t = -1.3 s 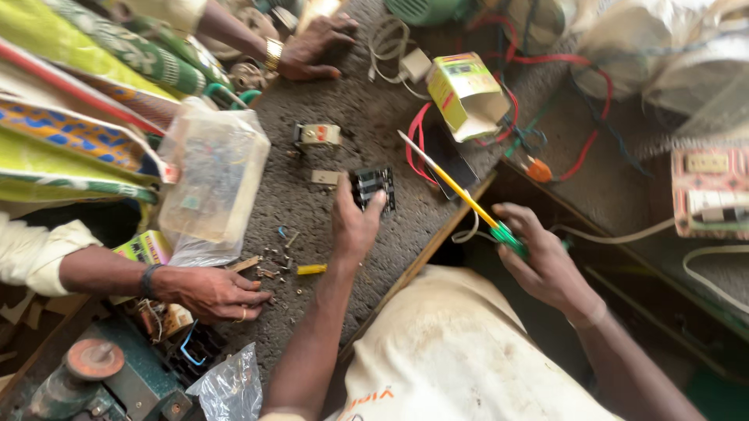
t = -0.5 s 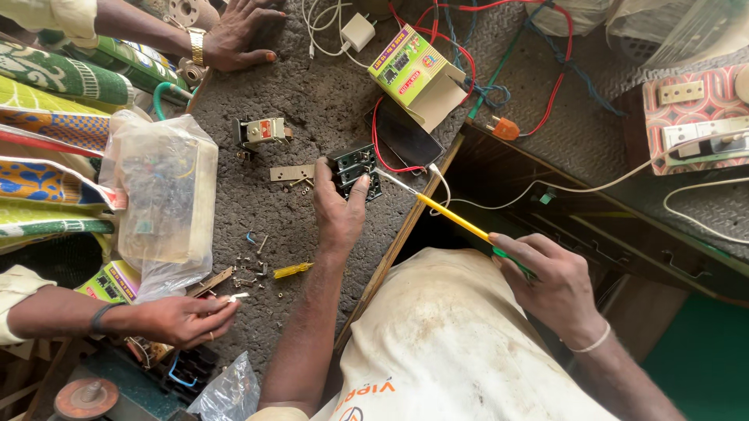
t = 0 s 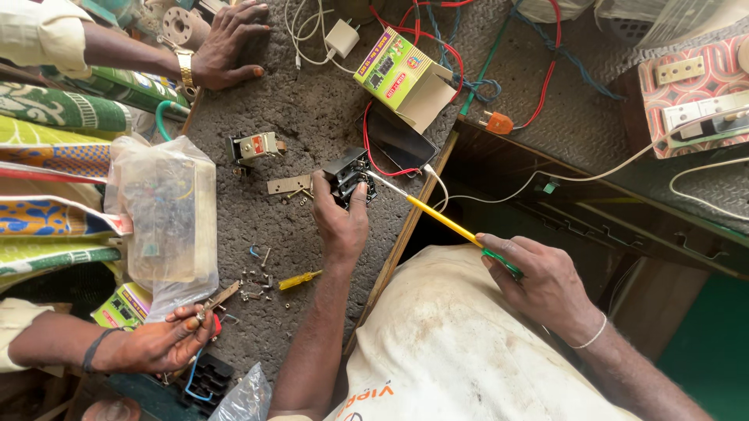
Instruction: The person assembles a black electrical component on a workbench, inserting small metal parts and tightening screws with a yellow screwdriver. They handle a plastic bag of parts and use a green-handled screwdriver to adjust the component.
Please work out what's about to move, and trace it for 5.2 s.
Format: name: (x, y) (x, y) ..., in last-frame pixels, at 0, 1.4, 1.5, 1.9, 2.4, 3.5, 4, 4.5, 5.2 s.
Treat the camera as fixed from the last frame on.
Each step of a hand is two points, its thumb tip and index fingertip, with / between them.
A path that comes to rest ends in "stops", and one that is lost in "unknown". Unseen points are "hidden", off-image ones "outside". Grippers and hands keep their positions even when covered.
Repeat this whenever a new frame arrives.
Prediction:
black plastic contact block: (349, 178) (309, 194) (301, 200) (312, 232) (363, 213) (364, 216) (355, 209) (301, 136) (304, 157)
long green-handled screwdriver with yellow shaft: (454, 226) (442, 201) (426, 190) (303, 174) stops
left hand: (363, 185)/(345, 173) (329, 192)/(310, 183) (320, 200)/(296, 185) (314, 241)/(310, 213) (348, 245)/(331, 220) (363, 248)/(338, 201) (373, 252)/(337, 222) (356, 290)/(332, 267) (333, 275)/(325, 267)
right hand: (486, 264)/(479, 237) (477, 235)/(460, 212) (458, 231)/(438, 204) (365, 231)/(342, 189) (393, 196)/(380, 201) (406, 181)/(386, 208) (381, 196)/(378, 197) (332, 151)/(315, 127) (342, 189)/(334, 183)

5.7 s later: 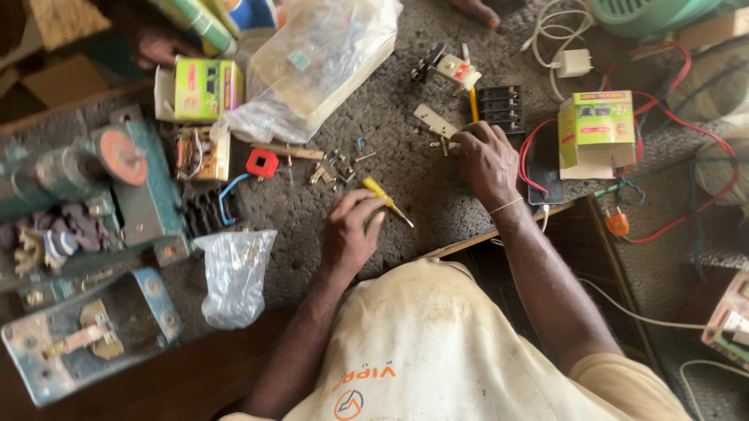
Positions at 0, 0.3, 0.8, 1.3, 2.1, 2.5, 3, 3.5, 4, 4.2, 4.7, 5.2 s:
black plastic contact block: (500, 109) (500, 109) (510, 86) (417, 239) (386, 220) (397, 226) (382, 250) (391, 210) (397, 223) (400, 222) (404, 219) (406, 218)
small metal contact strip: hidden (523, 105) hidden hidden (406, 181) (422, 194) (408, 213) (444, 151) (421, 209) (423, 214) (423, 210) (427, 220)
left hand: (381, 215)/(380, 200) (366, 214)/(368, 202) (360, 216)/(361, 202) (431, 248)/(394, 223) (396, 221)/(368, 198) (402, 227)/(379, 200) (386, 252)/(367, 221) (400, 214)/(382, 186) (404, 230)/(390, 192) (405, 229)/(394, 191) (407, 225)/(399, 185) (410, 220)/(382, 193)
right hand: (457, 147)/(453, 140) (519, 109)/(524, 98) (493, 104)/(513, 89) (430, 223)/(403, 209) (410, 190)/(404, 181) (419, 184)/(417, 183) (413, 215)/(401, 211) (444, 159)/(436, 152) (436, 207)/(420, 197) (440, 209)/(427, 207) (434, 206)/(421, 198) (436, 215)/(417, 200)

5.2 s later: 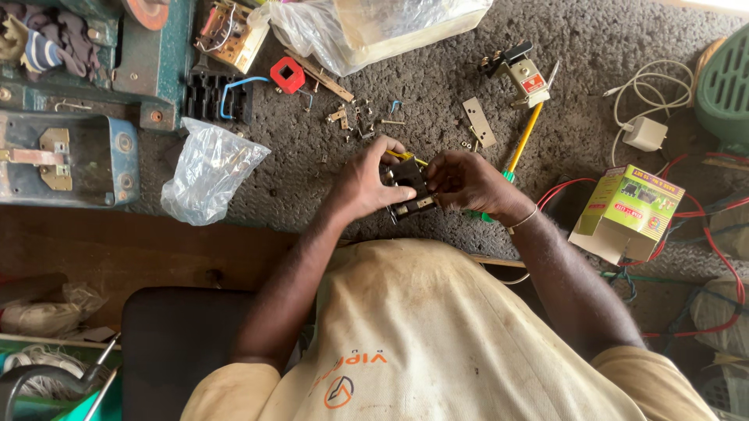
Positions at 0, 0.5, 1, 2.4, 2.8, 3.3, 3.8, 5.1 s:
black plastic contact block: (408, 189) (397, 182) (370, 191) (343, 182) (351, 171) (396, 164) (406, 171) (403, 155)
small yellow screwdriver: (410, 158) (410, 158) (410, 158) (410, 158) (410, 158) (410, 158) (410, 158) (475, 123)
small metal contact strip: (425, 202) (421, 198) hidden (330, 212) (339, 201) (381, 194) (393, 198) (381, 181)
left hand: (410, 194)/(398, 152) (410, 224)/(402, 202) (383, 221)/(349, 190) (340, 219)/(328, 203) (348, 207)/(335, 191) (391, 203)/(379, 182) (402, 207)/(393, 188) (391, 191)/(380, 170)
right hand: (435, 203)/(428, 179) (427, 202)/(424, 178) (385, 202)/(377, 175) (392, 105)/(394, 100) (378, 112)/(378, 108) (394, 197)/(390, 189) (405, 207)/(398, 193) (476, 131)/(497, 102)

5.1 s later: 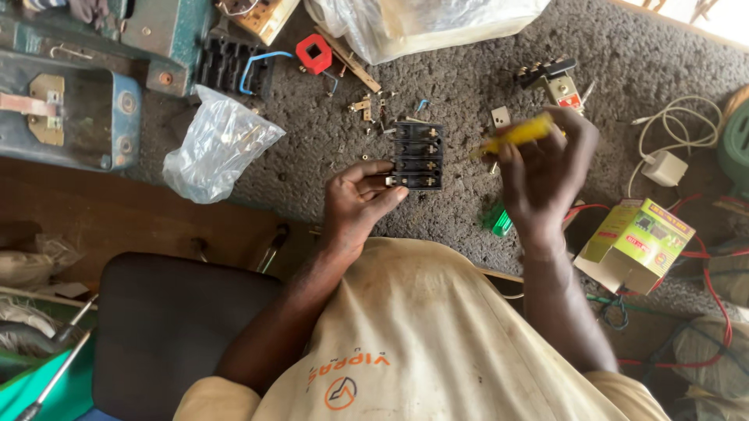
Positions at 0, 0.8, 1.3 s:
black plastic contact block: (418, 156) (433, 158) (435, 163)
small yellow screwdriver: (507, 139) (458, 187) (445, 195)
small metal contact strip: (391, 180) (406, 182) (407, 186)
left hand: (401, 192)/(392, 168) (412, 193)/(405, 171) (415, 197)/(408, 176)
right hand: (502, 146)/(531, 119) (459, 195)/(498, 172) (438, 203)/(481, 183)

